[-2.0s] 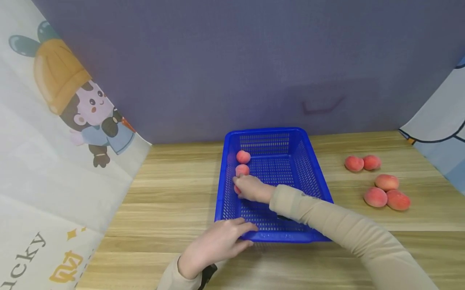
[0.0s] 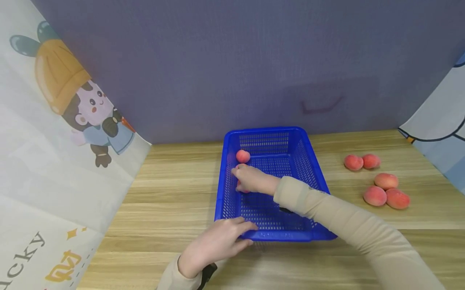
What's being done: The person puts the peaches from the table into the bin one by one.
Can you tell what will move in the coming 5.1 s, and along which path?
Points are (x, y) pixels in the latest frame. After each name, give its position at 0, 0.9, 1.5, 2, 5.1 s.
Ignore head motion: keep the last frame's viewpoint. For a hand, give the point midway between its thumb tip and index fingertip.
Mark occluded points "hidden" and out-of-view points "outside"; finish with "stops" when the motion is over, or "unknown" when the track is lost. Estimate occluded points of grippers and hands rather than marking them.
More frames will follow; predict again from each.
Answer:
right hand: (238, 183) (259, 162) (295, 140) (331, 134) unknown

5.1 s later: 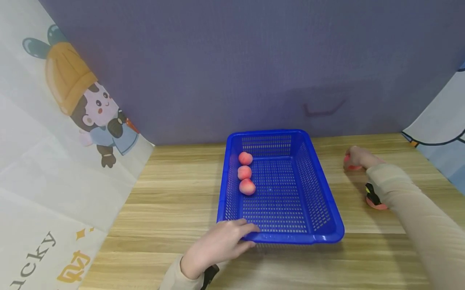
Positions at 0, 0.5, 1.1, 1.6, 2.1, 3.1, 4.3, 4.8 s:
red-pink peach: hidden hidden (341, 153) (336, 146) (327, 141) (299, 138) (248, 172) (254, 165)
left hand: (260, 240) (259, 241) (259, 241) (259, 240) (259, 240) (259, 241) (252, 250) (265, 232)

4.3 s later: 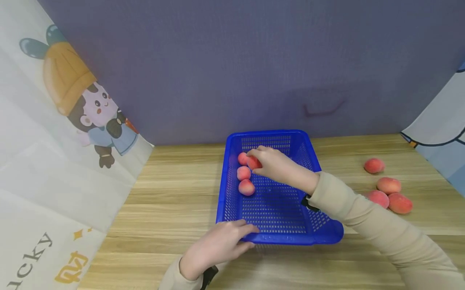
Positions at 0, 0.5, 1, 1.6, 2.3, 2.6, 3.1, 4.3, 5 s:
red-pink peach: (254, 163) (259, 156) (256, 164) (254, 173) (254, 183) (253, 187) (253, 192) (254, 195) (258, 191)
left hand: (260, 240) (271, 222) stops
right hand: (253, 164) (254, 162) (251, 169) (251, 179) (253, 189) (253, 194) (254, 198) (255, 200) (251, 195)

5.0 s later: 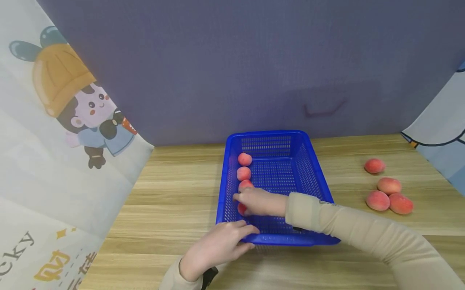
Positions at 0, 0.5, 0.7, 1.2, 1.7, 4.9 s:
right hand: (242, 209) (242, 193) (245, 187) (266, 161) (302, 138) (374, 165)

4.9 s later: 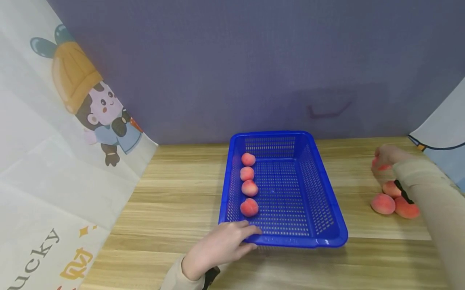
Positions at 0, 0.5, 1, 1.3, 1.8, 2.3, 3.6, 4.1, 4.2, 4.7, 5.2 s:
red-pink peach: (379, 164) (372, 154) (358, 146) (347, 139) (331, 133) (311, 130) (277, 148) (276, 154) (275, 156) (274, 158) (274, 159)
right hand: (379, 168) (376, 153) (362, 145) (350, 139) (335, 134) (313, 130) (279, 147) (280, 153) (279, 154) (278, 158) (277, 161)

